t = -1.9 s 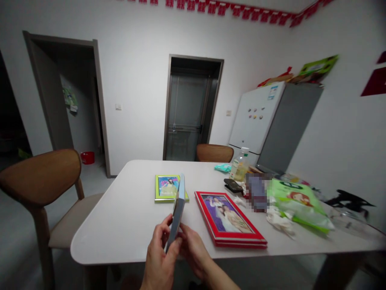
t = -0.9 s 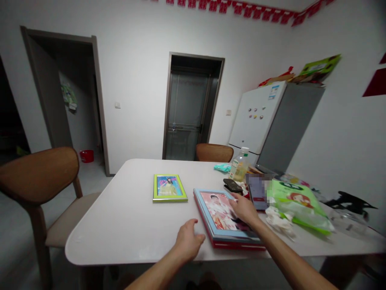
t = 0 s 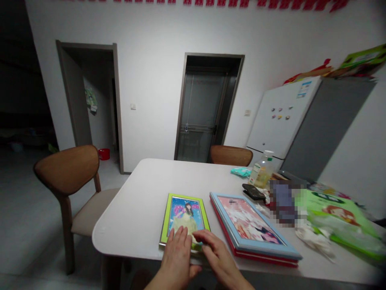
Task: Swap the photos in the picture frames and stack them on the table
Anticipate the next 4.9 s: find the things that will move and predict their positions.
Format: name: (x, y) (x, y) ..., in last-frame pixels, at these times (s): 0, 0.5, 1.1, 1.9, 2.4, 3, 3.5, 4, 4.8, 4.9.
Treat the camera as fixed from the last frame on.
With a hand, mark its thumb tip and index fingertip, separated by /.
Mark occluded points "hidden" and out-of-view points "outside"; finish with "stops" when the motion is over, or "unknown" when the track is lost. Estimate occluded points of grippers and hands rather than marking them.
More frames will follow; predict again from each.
lime green picture frame: (185, 220) (187, 205) (173, 220) (175, 225) (177, 227) stops
brown backing board with stand: hidden hidden (173, 218) (175, 223) (177, 225) stops
photo of woman in yellow dress with beige card back: (185, 218) (184, 203) hidden hidden hidden hidden hidden hidden hidden hidden
left hand: (195, 263)/(194, 236) (183, 232)/(183, 215) (160, 244)/(151, 224) (168, 258)/(170, 243) (166, 259)/(168, 234) (167, 262)/(169, 235) (168, 264)/(170, 238) (168, 264)/(170, 236) (171, 266)/(174, 245) (172, 265)/(174, 248)
right hand: (204, 244)/(191, 234) (210, 219)/(208, 208) (185, 238)/(180, 226) (178, 242)/(173, 242) (184, 227)/(180, 225) (184, 217)/(182, 219) (166, 220)/(166, 222) (176, 208)/(175, 207) (180, 232)/(179, 221) (182, 237)/(181, 223)

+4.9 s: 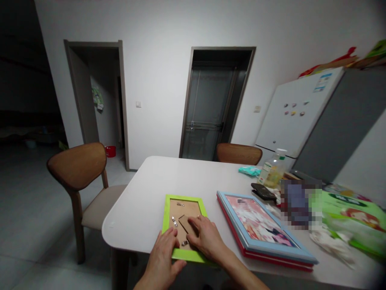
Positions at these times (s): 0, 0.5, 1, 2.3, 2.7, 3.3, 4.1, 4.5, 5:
lime green picture frame: (186, 226) (192, 230) (190, 227) (195, 228) (198, 231) stops
brown backing board with stand: (186, 225) (185, 219) (151, 222) (145, 226) stops
photo of woman in yellow dress with beige card back: hidden hidden (189, 225) (172, 213) (167, 225) (171, 226) (172, 213) (182, 217) (201, 227)
left hand: (180, 263)/(183, 245) (175, 233)/(173, 220) (137, 221)/(136, 216) (166, 223)/(168, 204) (151, 236)/(151, 220) (155, 239)/(155, 225) (164, 232)/(172, 216) (173, 223)/(172, 213) (185, 263)/(188, 240)
right hand: (190, 235)/(188, 221) (189, 225)/(186, 216) (203, 223)/(203, 212) (210, 219)/(214, 204) (216, 226)/(214, 213) (208, 225)/(205, 214) (181, 208)/(178, 205) (195, 212)/(191, 209) (208, 215)/(201, 208)

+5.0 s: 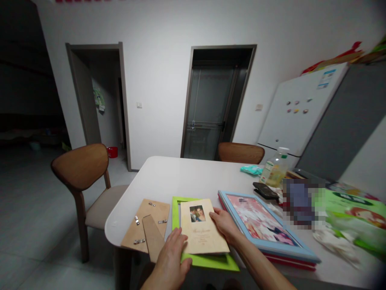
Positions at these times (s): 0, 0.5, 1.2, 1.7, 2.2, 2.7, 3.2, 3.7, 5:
brown backing board with stand: (148, 226) (148, 226) (150, 223) (172, 217) (203, 226) (203, 229) (199, 227) (196, 225) (199, 227)
photo of woman in yellow dress with beige card back: (202, 226) (197, 226) (194, 227) (202, 214) hidden hidden hidden hidden hidden
left hand: (186, 261)/(189, 239) (184, 262)/(187, 245) (140, 242)/(145, 228) (166, 238)/(176, 231) (204, 251)/(212, 253) (199, 252)/(203, 252) (190, 266)/(192, 241) (188, 262)/(190, 238) (188, 263)/(191, 238)
right hand: (208, 214)/(202, 207) (205, 213)/(208, 216) (196, 216)/(196, 212) (185, 231)/(181, 217) (221, 246)/(214, 232) (214, 246)/(208, 234) (207, 231)/(205, 225) (206, 222)/(207, 224) (200, 253)/(197, 257)

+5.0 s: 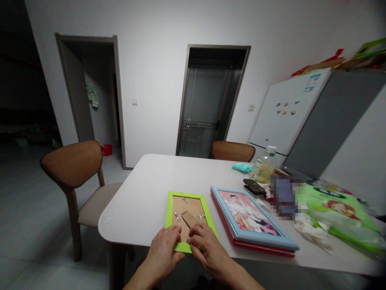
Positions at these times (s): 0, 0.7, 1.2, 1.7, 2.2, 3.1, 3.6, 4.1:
lime green picture frame: (191, 221) (189, 221) (189, 225) (188, 226) (191, 229) (251, 203) (258, 208) (255, 213)
brown backing board with stand: (190, 218) (189, 216) (187, 224) (186, 226) (189, 226) hidden hidden hidden
photo of woman in yellow dress with beige card back: hidden hidden hidden hidden hidden (252, 202) (257, 207) (254, 211)
left hand: (180, 255)/(183, 231) (181, 254)/(182, 242) (179, 263)/(182, 234) (179, 265)/(181, 236) (194, 271)/(196, 246) (241, 220)/(226, 204) (257, 237)/(254, 230) (251, 249)/(236, 218)
right hand: (192, 245)/(189, 249) (177, 221)/(174, 227) (184, 203)/(182, 206) (184, 198)/(183, 201) (191, 202)/(190, 204) unknown

